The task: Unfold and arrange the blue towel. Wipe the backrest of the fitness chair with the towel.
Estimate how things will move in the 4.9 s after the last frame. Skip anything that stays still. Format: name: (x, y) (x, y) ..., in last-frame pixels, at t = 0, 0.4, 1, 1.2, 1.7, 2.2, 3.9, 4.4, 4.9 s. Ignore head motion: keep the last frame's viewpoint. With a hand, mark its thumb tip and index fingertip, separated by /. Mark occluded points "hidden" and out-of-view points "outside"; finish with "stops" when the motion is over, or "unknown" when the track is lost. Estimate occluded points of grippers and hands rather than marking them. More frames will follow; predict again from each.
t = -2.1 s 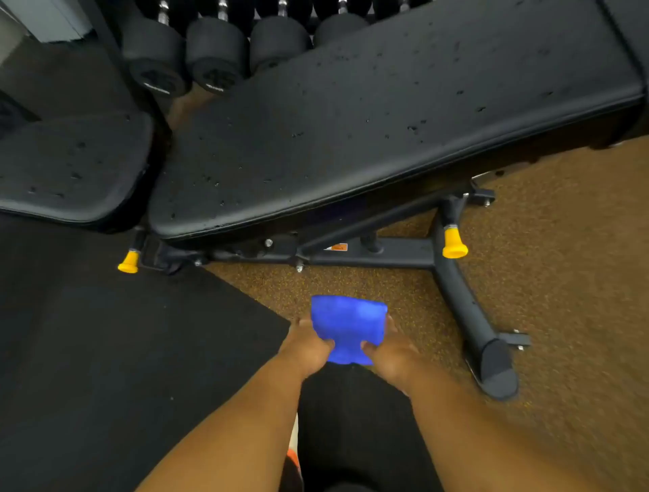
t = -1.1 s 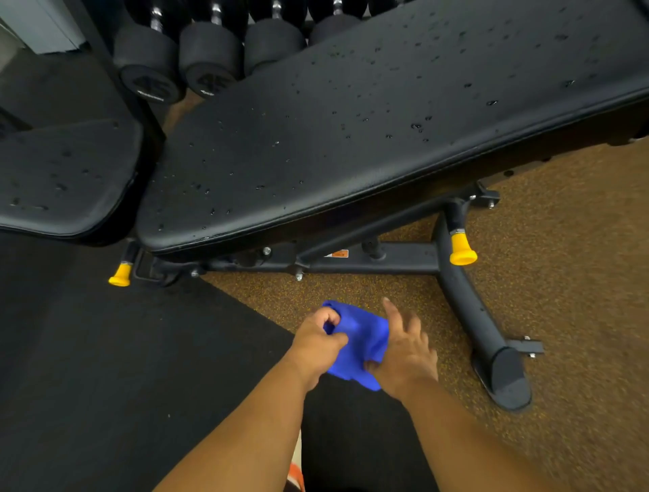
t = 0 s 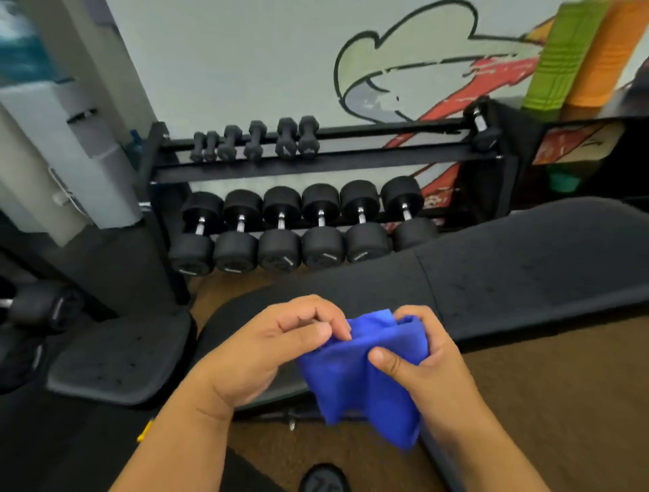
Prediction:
blue towel: (360, 373) (320, 255) (194, 88) (145, 63) outside outside (506, 254) outside (603, 272)
left hand: (333, 340)/(344, 338) (284, 177)/(280, 178) (136, 9)/(124, 12) outside outside outside (511, 184)/(526, 143) (488, 254)/(473, 226) (494, 272)/(470, 236)
right hand: (372, 358)/(388, 328) (343, 201)/(387, 184) (241, 67)/(290, 67) outside/(244, 44) outside outside unknown

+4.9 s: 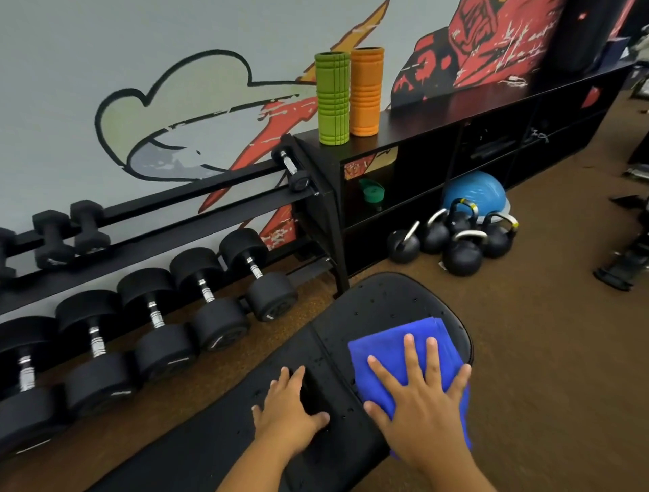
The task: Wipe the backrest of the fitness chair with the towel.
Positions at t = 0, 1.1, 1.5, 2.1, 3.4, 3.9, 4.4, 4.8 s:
blue towel: (410, 377) (393, 358) (399, 347) (376, 352) (359, 325) (366, 330) (391, 365) (404, 381)
left hand: (327, 407)/(297, 359) (333, 414)/(302, 365) (330, 412)/(303, 363) (330, 412)/(304, 366) stops
right hand: (365, 412)/(375, 372) (351, 369)/(351, 333) (355, 354)/(356, 317) (336, 362)/(329, 332) (323, 340)/(314, 313) (329, 345)/(322, 316) (354, 380)/(346, 346) (368, 401)/(357, 370)

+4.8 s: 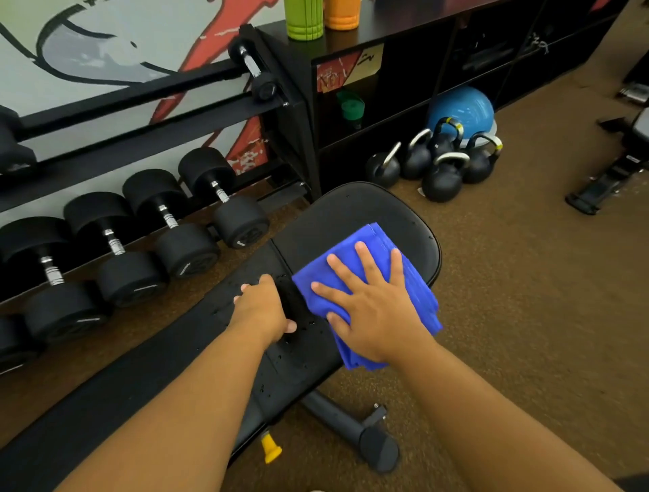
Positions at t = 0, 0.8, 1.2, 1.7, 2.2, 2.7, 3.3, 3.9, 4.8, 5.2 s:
blue towel: (367, 292) (398, 286) (409, 261) (407, 271) (400, 278) (391, 232) (371, 214) (392, 220) (335, 223) (335, 215)
left hand: (292, 327)/(266, 287) (291, 324)/(264, 282) (291, 325)/(266, 285) (290, 324)/(266, 284) (293, 325)/(264, 282) (291, 324)/(276, 261) stops
right hand: (329, 312)/(319, 284) (358, 291)/(365, 257) (390, 254)/(428, 230) (392, 260)/(439, 237) (377, 275)/(409, 245) (369, 207)/(392, 181) (330, 204)/(338, 180) (362, 201)/(371, 174) (280, 225)/(293, 214) (278, 216)/(305, 210)

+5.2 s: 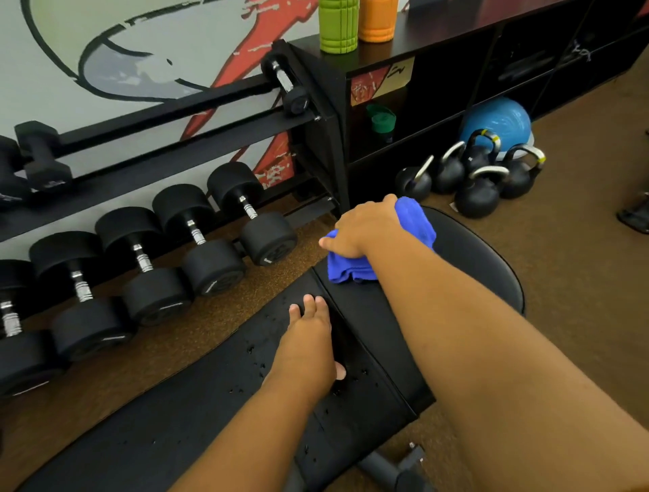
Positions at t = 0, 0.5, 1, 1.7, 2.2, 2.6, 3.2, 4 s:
blue towel: (383, 241) (402, 234) (509, 292) (477, 320) (465, 423) (438, 390) (399, 388) (362, 373)
left hand: (334, 369)/(315, 292) (334, 367)/(315, 292) (337, 367)/(315, 290) (316, 365)/(289, 307) (255, 428)/(212, 376) (232, 448)/(219, 403) stops
right hand: (321, 242)/(348, 233) (358, 203)/(389, 204) (476, 238)/(458, 266) (497, 276)/(511, 250) (464, 398)/(482, 351) (382, 386)/(397, 335) (354, 398)/(360, 345) (310, 361)/(319, 314)

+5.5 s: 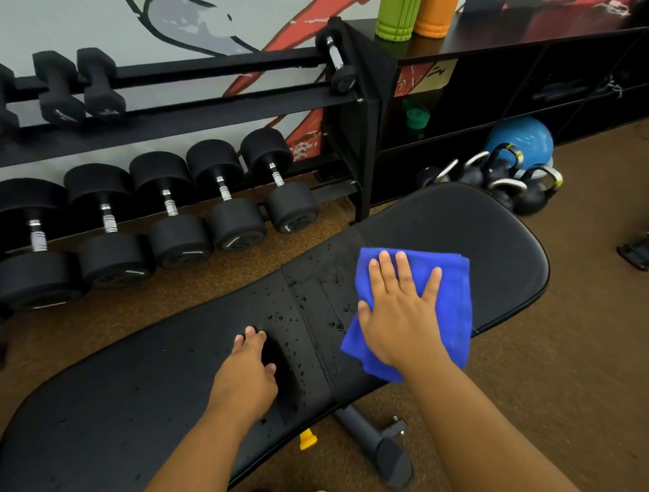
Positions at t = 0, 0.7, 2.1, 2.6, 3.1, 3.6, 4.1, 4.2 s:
blue towel: (412, 309) (391, 268) (372, 331) (365, 351) (347, 298) (369, 333) (400, 335) (389, 334)
left hand: (269, 358)/(259, 322) (269, 360)/(260, 322) (264, 370)/(256, 329) stops
right hand: (363, 300)/(377, 264) (346, 261)/(352, 226) (325, 340)/(321, 310) (319, 369)/(309, 341) (299, 302)/(296, 265) (320, 325)/(326, 284) (355, 335)/(362, 301) (341, 331)/(351, 296)

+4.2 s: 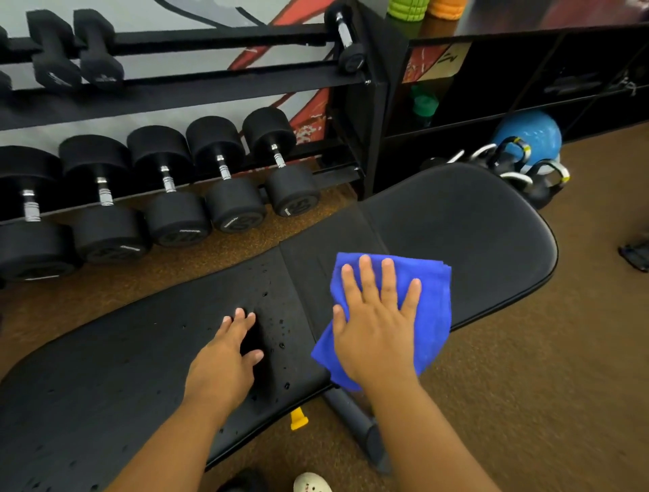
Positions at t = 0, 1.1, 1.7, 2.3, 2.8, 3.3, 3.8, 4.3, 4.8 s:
blue towel: (387, 314) (381, 334) (376, 348) (365, 322) (375, 338) (369, 320) (368, 294) (333, 309) (358, 353)
right hand: (339, 309)/(350, 275) (336, 341)/(343, 324) (328, 405)/(318, 367) (306, 318)/(334, 278) (322, 369)/(323, 323) (320, 335)/(319, 304) (317, 297)/(323, 260) (282, 320)/(279, 279) (322, 402)/(328, 345)

